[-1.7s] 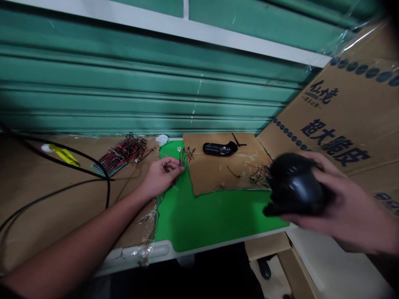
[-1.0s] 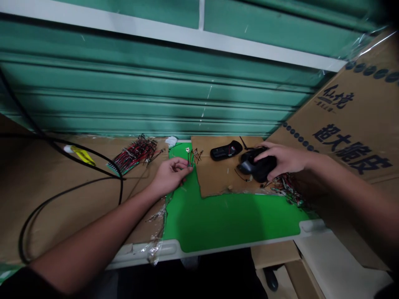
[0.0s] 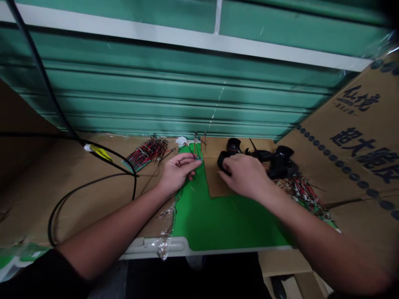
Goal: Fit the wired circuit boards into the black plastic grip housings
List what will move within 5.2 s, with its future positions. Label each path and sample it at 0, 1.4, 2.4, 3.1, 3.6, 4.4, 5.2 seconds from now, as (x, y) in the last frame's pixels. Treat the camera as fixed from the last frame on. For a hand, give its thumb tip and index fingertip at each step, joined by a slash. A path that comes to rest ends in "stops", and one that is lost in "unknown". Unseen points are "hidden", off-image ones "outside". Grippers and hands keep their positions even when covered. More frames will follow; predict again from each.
black plastic grip housing: (224, 162) (213, 160) stops
strip of wired circuit boards: (198, 152) (207, 162) (206, 164) (207, 165) (208, 165) (188, 157) (188, 156)
left hand: (204, 163)/(195, 159) (212, 175)/(205, 167) (213, 180)/(202, 173) (211, 181)/(204, 175) (210, 179)/(205, 171) (211, 171)/(209, 169) (208, 166)/(205, 166)
right hand: (222, 171)/(227, 171) (212, 168)/(212, 174) (210, 175)/(212, 177) (209, 178)/(212, 180) (211, 175)/(213, 180) (210, 184)/(211, 186) (211, 185)/(214, 187)

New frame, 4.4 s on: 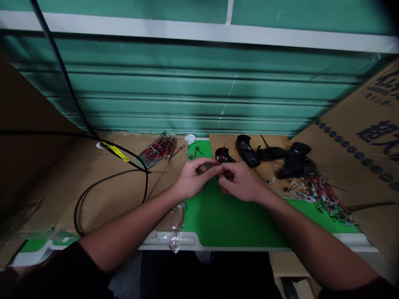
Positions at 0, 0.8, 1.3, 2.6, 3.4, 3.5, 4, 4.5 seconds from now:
black plastic grip housing: (223, 155) (223, 155) (223, 155) (223, 155) (221, 168) (220, 167) (221, 170) (219, 167)
small circuit board with red and black wires: (221, 163) (220, 164) (221, 170) (224, 169) (234, 160) (236, 161) (237, 166) (234, 162)
left hand: (221, 168)/(219, 166) (218, 162)/(215, 162) (216, 163)/(211, 165) (217, 166)/(216, 154) (224, 174)/(222, 170) (222, 174)/(221, 168) (225, 179)/(224, 172) (221, 173)/(222, 166)
right hand: (219, 180)/(220, 182) (221, 182)/(224, 184) (223, 171)/(225, 175) (225, 183)/(223, 175) (223, 168)/(224, 156) (225, 167)/(227, 156) (223, 173)/(226, 161) (227, 173)/(225, 165)

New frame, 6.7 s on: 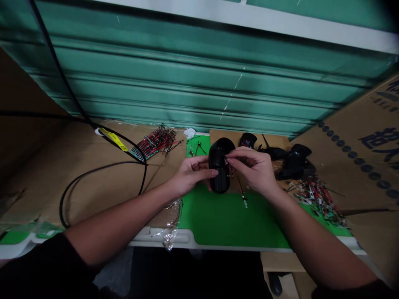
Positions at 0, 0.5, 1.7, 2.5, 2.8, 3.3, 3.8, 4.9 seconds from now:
black plastic grip housing: (219, 165) (219, 165) (219, 166) (219, 167) (219, 166) (219, 166) (219, 168) (208, 169)
small circuit board with red and black wires: (234, 172) (231, 172) (233, 174) (233, 174) (233, 173) (233, 172) (232, 174) (220, 180)
left hand: (220, 174)/(222, 166) (220, 173)/(221, 164) (221, 175)/(221, 169) (221, 175)/(219, 172) (222, 175)/(220, 172) (221, 174)/(220, 170) (221, 176)/(218, 175) (219, 161)/(214, 168)
right hand: (228, 160)/(228, 158) (228, 161)/(227, 158) (225, 162)/(228, 164) (224, 162)/(226, 163) (224, 163)/(228, 171) (225, 162)/(226, 173) (227, 161)/(231, 175) (221, 169)/(217, 173)

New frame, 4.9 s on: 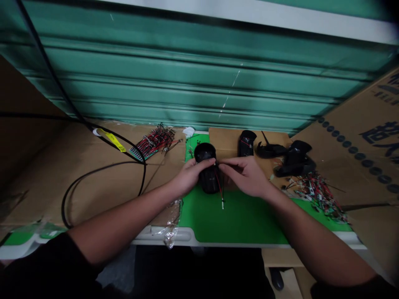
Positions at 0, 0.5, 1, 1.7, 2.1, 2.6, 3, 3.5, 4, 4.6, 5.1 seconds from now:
black plastic grip housing: (208, 168) (203, 163) (212, 171) (219, 184) (216, 184) (217, 185) (217, 185) (215, 181) (214, 176) (231, 148) (234, 140)
small circuit board with red and black wires: (219, 178) (218, 177) (228, 171) (224, 170) (223, 168) (223, 170) (222, 171) hidden hidden hidden hidden
left hand: (218, 160)/(213, 166) (212, 158)/(210, 162) (220, 172)/(216, 164) (229, 181)/(232, 164) (226, 176)/(229, 169) (221, 173)/(225, 167) (218, 173)/(225, 169) (217, 169)/(222, 162) (216, 165)/(218, 159) (212, 158)/(209, 157) (210, 163)/(209, 163)
right hand: (220, 167)/(216, 171) (227, 187)/(211, 184) (231, 172)/(226, 171) (221, 165)/(222, 167) (220, 165)/(223, 165) (228, 163)/(222, 163) (225, 166)/(220, 163) (223, 171)/(216, 165) (215, 195)/(212, 163) (225, 170)/(229, 141) (248, 150)/(252, 132)

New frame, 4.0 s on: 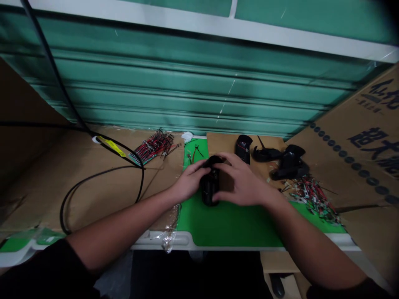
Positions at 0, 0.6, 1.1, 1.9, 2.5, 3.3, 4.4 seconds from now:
black plastic grip housing: (210, 180) (227, 153) (229, 146) stops
black plastic grip housing: (267, 154) (267, 154) (267, 154) (260, 147) (223, 171) (217, 166) (218, 176)
strip of wired circuit boards: (195, 154) (195, 154) (195, 154) (195, 154) (195, 157) (202, 161) (217, 165)
left hand: (214, 169)/(216, 164) (210, 162)/(207, 161) (208, 167)/(207, 167) (196, 161)/(193, 156) (193, 162)/(185, 154) (210, 154)/(205, 160) (215, 164)/(211, 162)
right hand: (213, 199)/(210, 167) (223, 174)/(227, 145) (245, 154)/(248, 137) (247, 156)/(256, 139) (220, 180)/(223, 154) (210, 175)/(221, 165) (218, 164)/(217, 167)

